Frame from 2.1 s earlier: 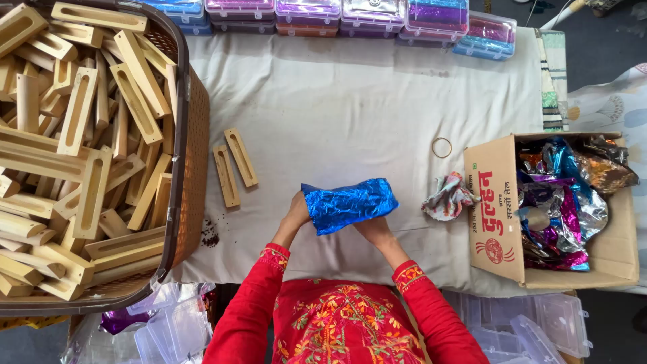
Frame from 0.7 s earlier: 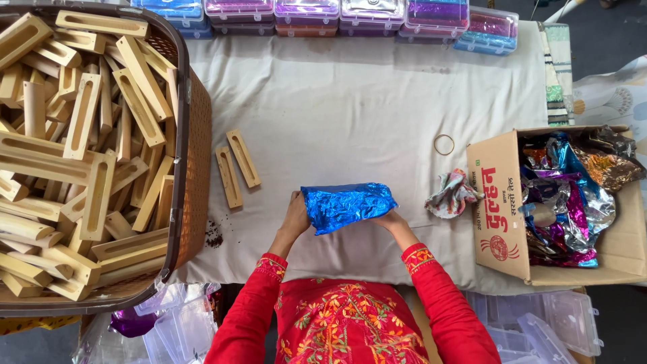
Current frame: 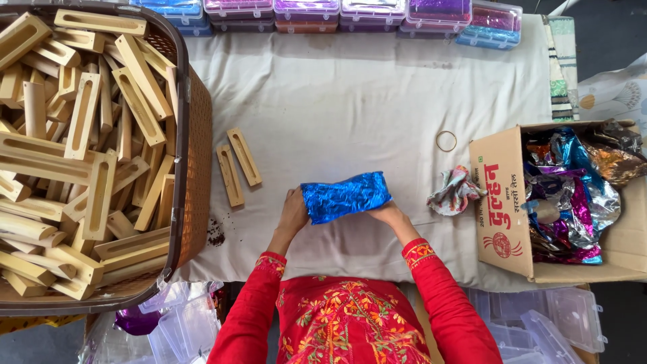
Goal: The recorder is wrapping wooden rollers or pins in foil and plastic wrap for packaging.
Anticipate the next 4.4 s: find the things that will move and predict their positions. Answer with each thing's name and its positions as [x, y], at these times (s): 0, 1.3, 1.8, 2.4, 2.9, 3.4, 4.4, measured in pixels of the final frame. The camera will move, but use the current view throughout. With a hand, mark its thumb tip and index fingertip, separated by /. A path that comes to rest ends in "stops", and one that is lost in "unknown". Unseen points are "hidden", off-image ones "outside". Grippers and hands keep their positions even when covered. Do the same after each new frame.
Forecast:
left hand: [310, 203]/[315, 197] [328, 203]/[325, 195] [329, 197]/[331, 192] [328, 198]/[322, 193] [325, 201]/[322, 191] [324, 209]/[315, 197] [315, 199]/[319, 190]
right hand: [357, 203]/[357, 192] [358, 195]/[357, 180] [361, 196]/[364, 183] [359, 191]/[366, 186] [359, 197]/[361, 183] [359, 207]/[369, 187] [364, 193]/[371, 165]

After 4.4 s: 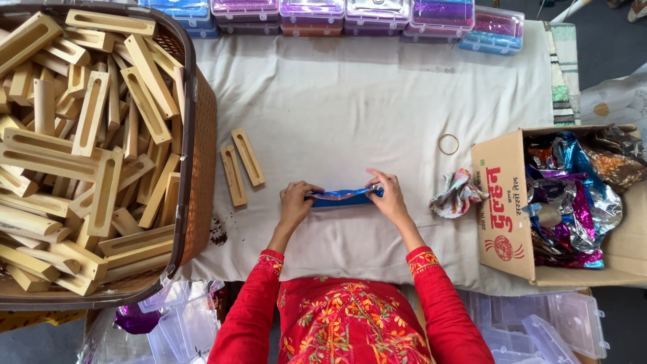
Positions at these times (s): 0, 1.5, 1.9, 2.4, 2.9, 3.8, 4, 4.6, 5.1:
blue foil wrap around a wooden piece: [343, 196] [341, 192] [299, 132] [281, 127] [275, 140] stops
grooved wooden piece: [234, 176] [234, 176] [234, 176] [234, 176] [234, 176] [225, 183] [225, 190] [300, 218] [350, 203]
grooved wooden piece: [248, 158] [248, 158] [248, 158] [248, 158] [246, 163] [232, 178] [232, 186] [303, 213] [341, 165]
crumpled patterned rag: [456, 195] [456, 195] [456, 195] [456, 195] [456, 195] [456, 195] [456, 195] [463, 194] [429, 203]
left hand: [317, 198]/[321, 190] [325, 203]/[330, 188] [290, 152]/[283, 144] [272, 144]/[269, 145] [256, 179]/[252, 164] [237, 196]/[224, 186] [238, 203]/[223, 196] [299, 231]/[295, 217] [335, 181]/[335, 164]
right hand: [366, 193]/[373, 165] [359, 195]/[355, 187] [374, 201]/[380, 185] [376, 201]/[380, 185] [376, 202]/[381, 188] [376, 204]/[382, 189] [376, 203]/[381, 187] [450, 202]/[471, 184] [422, 220]/[427, 205]

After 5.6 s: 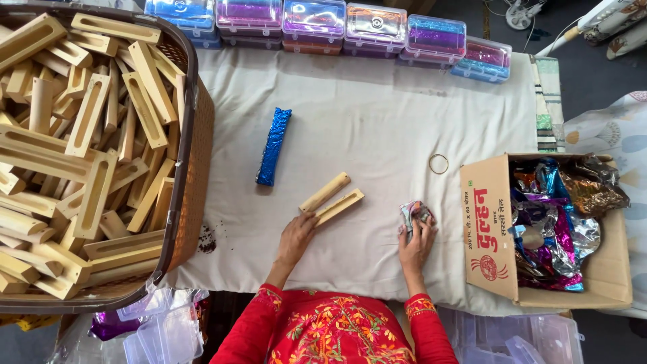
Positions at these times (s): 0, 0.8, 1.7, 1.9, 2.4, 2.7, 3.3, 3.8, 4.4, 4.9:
grooved wooden piece: [338, 207] [348, 208] stops
crumpled patterned rag: [417, 216] [366, 192] [333, 215] [362, 190] [347, 203] [350, 202] [359, 198] [362, 196] [334, 222] [334, 221]
left hand: [316, 230]/[316, 218] [326, 218]/[331, 220] stops
right hand: [402, 227]/[414, 218] [371, 209]/[363, 187] [346, 227]/[335, 215] [367, 202]/[359, 188] [356, 218]/[346, 202] [356, 218]/[346, 201] [362, 213]/[355, 200] [368, 208]/[362, 196] [340, 235]/[332, 225] [340, 233]/[333, 221]

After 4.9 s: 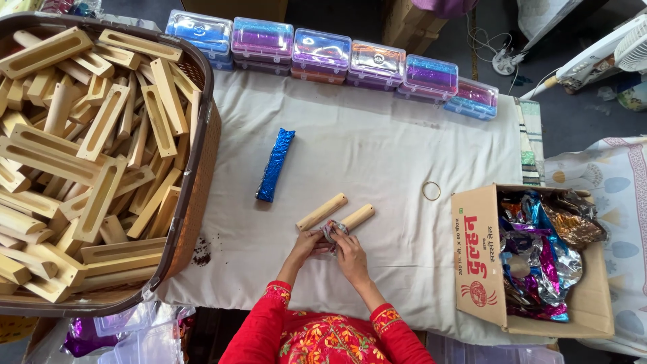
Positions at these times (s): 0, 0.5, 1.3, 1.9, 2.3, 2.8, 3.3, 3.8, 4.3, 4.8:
crumpled patterned rag: [335, 233] [336, 229] [352, 216] [359, 214] [330, 233] [330, 233] [329, 234] [381, 225] [377, 227] [373, 223]
left hand: [321, 230]/[329, 234] [324, 229]/[330, 235] [322, 229]/[328, 232] [323, 229]/[328, 233] [321, 230]/[328, 234] [321, 231]/[326, 235] [321, 231]/[328, 232] [325, 229]/[326, 221] [339, 239]/[336, 230] [332, 231]/[336, 236]
right hand: [340, 245]/[334, 233] [344, 247]/[336, 233] [358, 230]/[352, 220] [363, 232]/[355, 218] [341, 248]/[333, 234] [340, 246]/[332, 233] [336, 248]/[326, 237] [388, 236]/[386, 226] [374, 232]/[381, 222] [374, 239]/[365, 217]

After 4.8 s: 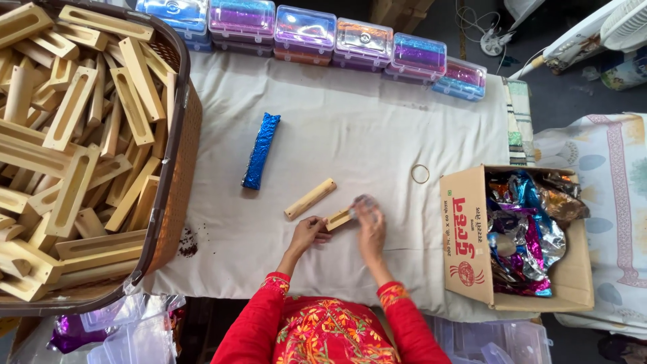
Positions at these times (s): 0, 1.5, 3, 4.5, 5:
right hand: [366, 225]/[357, 203] [361, 225]/[357, 213] [368, 226]/[364, 214] [378, 220]/[375, 206] [374, 217]/[369, 207]

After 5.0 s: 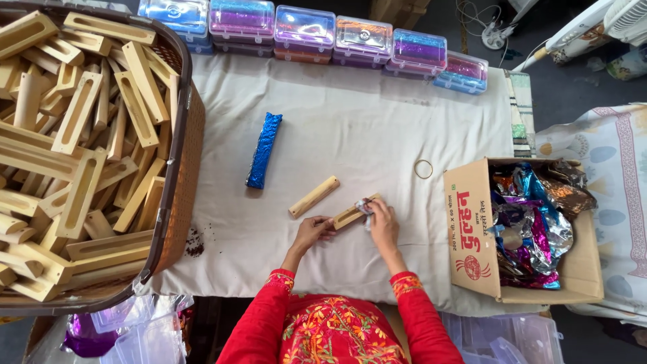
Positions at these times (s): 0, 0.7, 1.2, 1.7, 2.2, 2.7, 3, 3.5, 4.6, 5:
crumpled patterned rag: [368, 209] [329, 222] [348, 215] [383, 210] [386, 230] [365, 206] [351, 218] [360, 209] [370, 203] [374, 202]
left hand: [331, 220]/[334, 220] [327, 223]/[332, 221] [331, 220]/[334, 223] [330, 220]/[333, 222] [336, 233]/[333, 221] [331, 219]/[332, 213] stops
right hand: [374, 215]/[369, 205] [350, 231]/[342, 215] [360, 235]/[347, 212] [388, 217]/[388, 204] [381, 232]/[386, 229] [368, 223]/[355, 207] [354, 231]/[341, 213] [364, 224]/[355, 205] [372, 216]/[366, 202] [378, 214]/[370, 199]

